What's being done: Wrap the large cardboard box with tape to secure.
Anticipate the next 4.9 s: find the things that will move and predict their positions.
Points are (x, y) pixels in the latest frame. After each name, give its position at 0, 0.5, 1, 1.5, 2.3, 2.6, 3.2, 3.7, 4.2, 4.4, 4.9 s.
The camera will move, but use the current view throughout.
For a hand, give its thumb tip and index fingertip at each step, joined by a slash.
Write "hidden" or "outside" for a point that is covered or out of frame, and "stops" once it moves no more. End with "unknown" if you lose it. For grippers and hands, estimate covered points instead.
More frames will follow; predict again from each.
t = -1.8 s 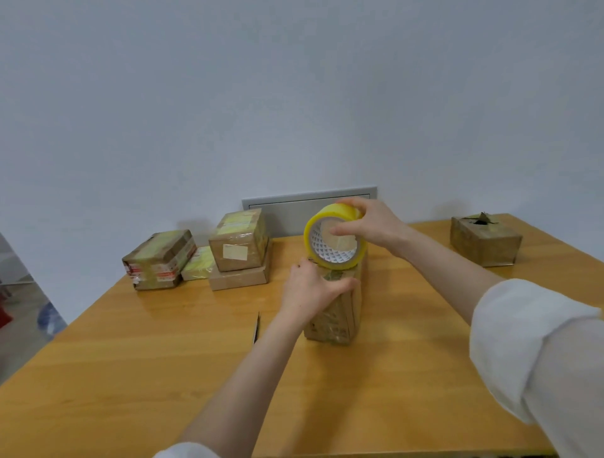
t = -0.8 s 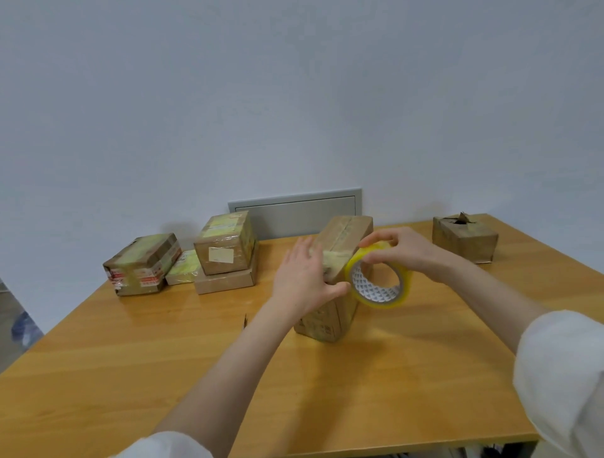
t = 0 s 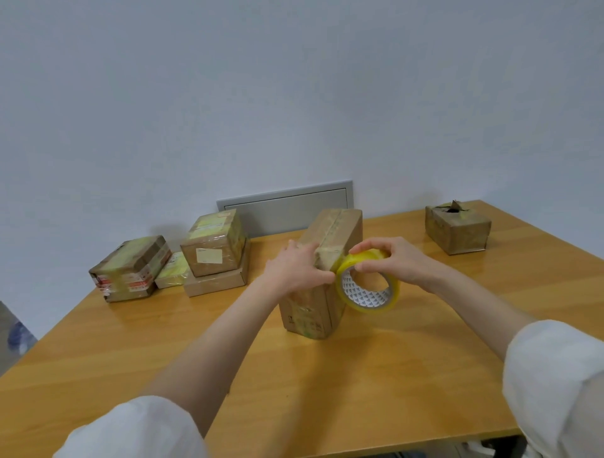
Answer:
large cardboard box with red print: (323, 274) (308, 271) (290, 285) (300, 282) (299, 287) (299, 286) (317, 288) (315, 288) (319, 281) stops
yellow tape roll: (367, 281) (343, 252) (339, 259) (383, 274) (367, 298) (367, 297) (313, 230) (311, 235) (368, 267) (367, 276) (362, 283)
left hand: (335, 277)/(318, 242) (310, 266)/(301, 266) (276, 279)/(274, 288) (279, 281)/(278, 289) (339, 300)/(318, 260) (341, 301)/(329, 261) (291, 265)/(298, 259) (297, 267)/(289, 265) (295, 266)/(286, 255) (311, 257)/(289, 230) (327, 287)/(322, 247)
right hand: (353, 265)/(349, 253) (346, 254)/(351, 223) (329, 253)/(319, 224) (359, 255)/(355, 251) (344, 282)/(338, 273) (356, 294)/(348, 264) (300, 219)/(307, 191) (300, 225)/(297, 203) (347, 247)/(345, 241) (346, 265)/(341, 246) (348, 274)/(347, 250)

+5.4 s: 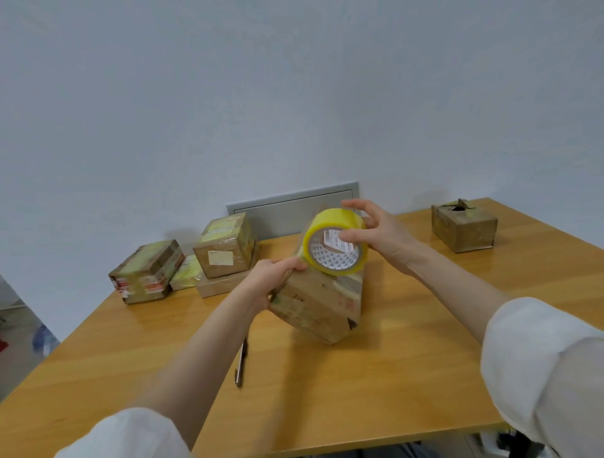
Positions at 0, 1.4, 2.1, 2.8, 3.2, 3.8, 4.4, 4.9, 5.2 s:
large cardboard box with red print: (318, 288) (296, 292) (297, 290) (306, 281) (287, 281) (314, 280) (316, 273) stops
yellow tape roll: (335, 243) (362, 301) (361, 301) (335, 243) (292, 238) (319, 235) (355, 259) (351, 270) (354, 276)
left hand: (305, 266)/(298, 271) (277, 282)/(259, 252) (333, 299)/(316, 265) (312, 263)/(299, 248) (314, 280)/(248, 239) (311, 280)/(275, 248) (317, 280)/(281, 240) (321, 284)/(322, 242) (325, 273)/(308, 247)
right hand: (336, 238)/(339, 206) (336, 293)/(329, 284) (332, 294)/(324, 284) (323, 231)/(332, 205) (273, 218)/(287, 202) (300, 219)/(298, 208) (326, 243)/(325, 238) (328, 256)/(336, 238) (349, 282)/(352, 243)

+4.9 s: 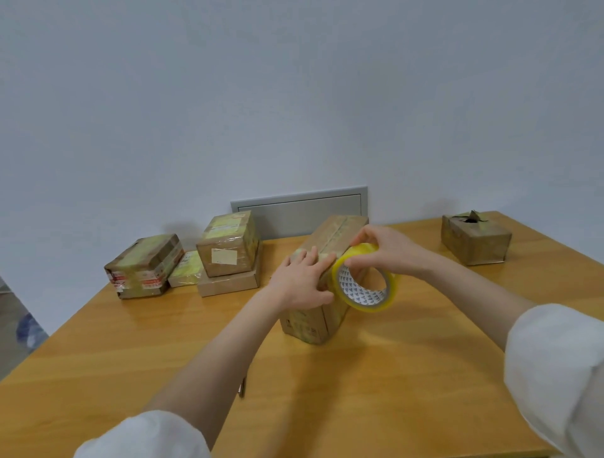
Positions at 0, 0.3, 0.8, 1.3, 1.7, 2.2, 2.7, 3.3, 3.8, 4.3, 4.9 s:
large cardboard box with red print: (324, 280) (331, 281) (334, 300) (316, 297) (316, 296) (317, 299) (316, 300) (325, 305) stops
yellow tape roll: (364, 279) (366, 284) (332, 251) (388, 279) (406, 300) (398, 315) (392, 305) (405, 312) (407, 312) stops
metal utility knife: (243, 385) (243, 385) (243, 385) (243, 385) (243, 385) (243, 385) (243, 385) (243, 385) (244, 309) (343, 277) (367, 296)
left hand: (331, 290)/(334, 247) (336, 279)/(318, 251) (311, 275)/(308, 280) (290, 288)/(289, 298) (286, 289)/(288, 299) (355, 314)/(344, 267) (345, 303)/(343, 267) (249, 295)/(244, 282) (246, 284)/(254, 285) (335, 270)/(337, 257) (341, 280)/(342, 289)
right hand: (342, 262)/(350, 244) (362, 291)/(365, 250) (338, 259)/(337, 218) (376, 263)/(367, 248) (379, 288)/(370, 277) (367, 299)/(360, 289) (378, 289)/(375, 275) (373, 283)/(374, 282) (377, 282)/(381, 283) (380, 283)/(389, 277) (379, 286)/(381, 289)

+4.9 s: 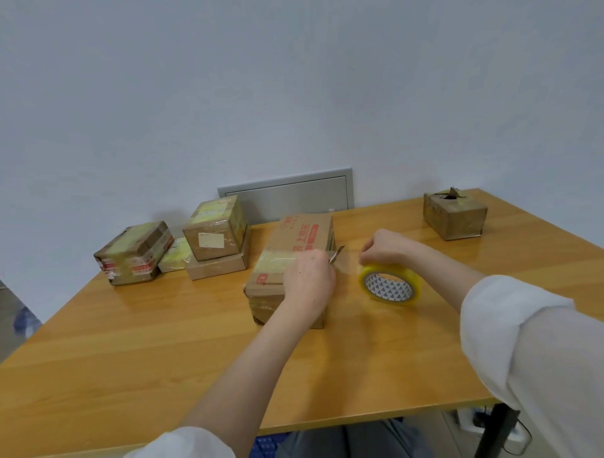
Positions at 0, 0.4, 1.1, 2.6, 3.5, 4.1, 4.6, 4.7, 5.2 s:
yellow tape roll: (389, 283) (396, 281) (397, 278) (390, 279) (385, 282) (384, 279) (384, 279) (385, 279) (376, 263)
metal utility knife: (330, 261) (328, 257) (343, 257) (345, 273) (353, 283) (349, 283) (338, 303) (336, 306) (325, 325)
left hand: (321, 256)/(323, 265) (318, 259)/(322, 261) (331, 258)/(334, 263) (326, 276)/(332, 277) (331, 282)/(337, 278) (322, 286)/(329, 282) (318, 295)/(324, 299) (318, 297)/(326, 304) (347, 230)/(339, 218)
right hand: (359, 262)/(362, 264) (356, 260)/(364, 257) (365, 254)/(371, 258) (359, 256)/(359, 261) (355, 257)/(355, 265) (356, 256)/(356, 262) (356, 254)/(356, 263) (357, 254)/(356, 263) (358, 229)/(357, 238)

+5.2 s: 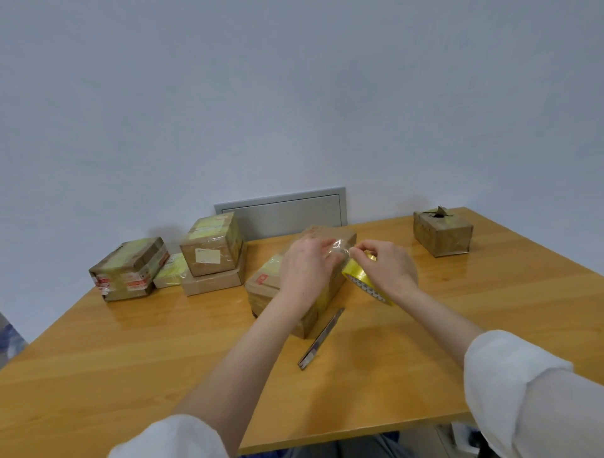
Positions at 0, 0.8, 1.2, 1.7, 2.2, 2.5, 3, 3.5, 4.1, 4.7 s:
large cardboard box with red print: (298, 281) (298, 281) (305, 277) (283, 284) (278, 284) (280, 285) (254, 258) stops
yellow tape roll: (369, 279) (374, 265) (412, 281) (412, 284) (412, 284) (412, 284) (412, 284) (412, 284) (418, 281) (452, 290)
metal utility knife: (322, 338) (322, 338) (322, 338) (322, 338) (322, 338) (322, 338) (322, 338) (322, 338) (320, 341) (427, 314)
left hand: (341, 246)/(333, 235) (358, 240)/(358, 246) (310, 241)/(313, 235) (264, 268)/(253, 277) (267, 269)/(254, 250) (259, 274)/(243, 262) (274, 270)/(268, 249) (273, 266)/(270, 247) (340, 324)/(331, 320) (416, 286)/(412, 285)
right hand: (351, 246)/(351, 254) (358, 272)/(360, 233) (384, 289)/(378, 265) (286, 277)/(320, 252) (283, 271)/(294, 251) (287, 274)/(304, 261) (272, 262)/(278, 245) (275, 253)/(280, 239) (386, 293)/(393, 271) (435, 255)/(439, 251)

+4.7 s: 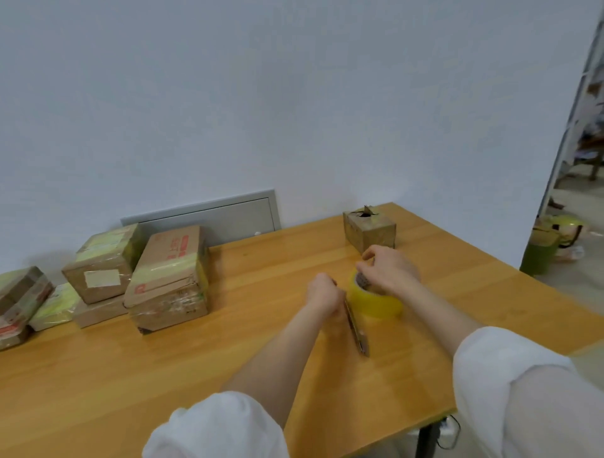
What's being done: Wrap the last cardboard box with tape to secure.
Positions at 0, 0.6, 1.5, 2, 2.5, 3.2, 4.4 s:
small cardboard box with torn top: (369, 230) (364, 229) (220, 334) (225, 335) (213, 332) stops
left hand: (342, 294)/(340, 292) (364, 232)/(360, 231) (198, 312)/(203, 305) (216, 342)/(210, 307) (217, 349)/(218, 300) (225, 355)/(223, 299) (213, 341)/(209, 294)
right hand: (358, 259)/(363, 254) (369, 224)/(388, 220) (207, 338)/(240, 309) (224, 337)/(235, 300) (217, 336)/(229, 312) (217, 336)/(233, 315) (214, 347)/(226, 294)

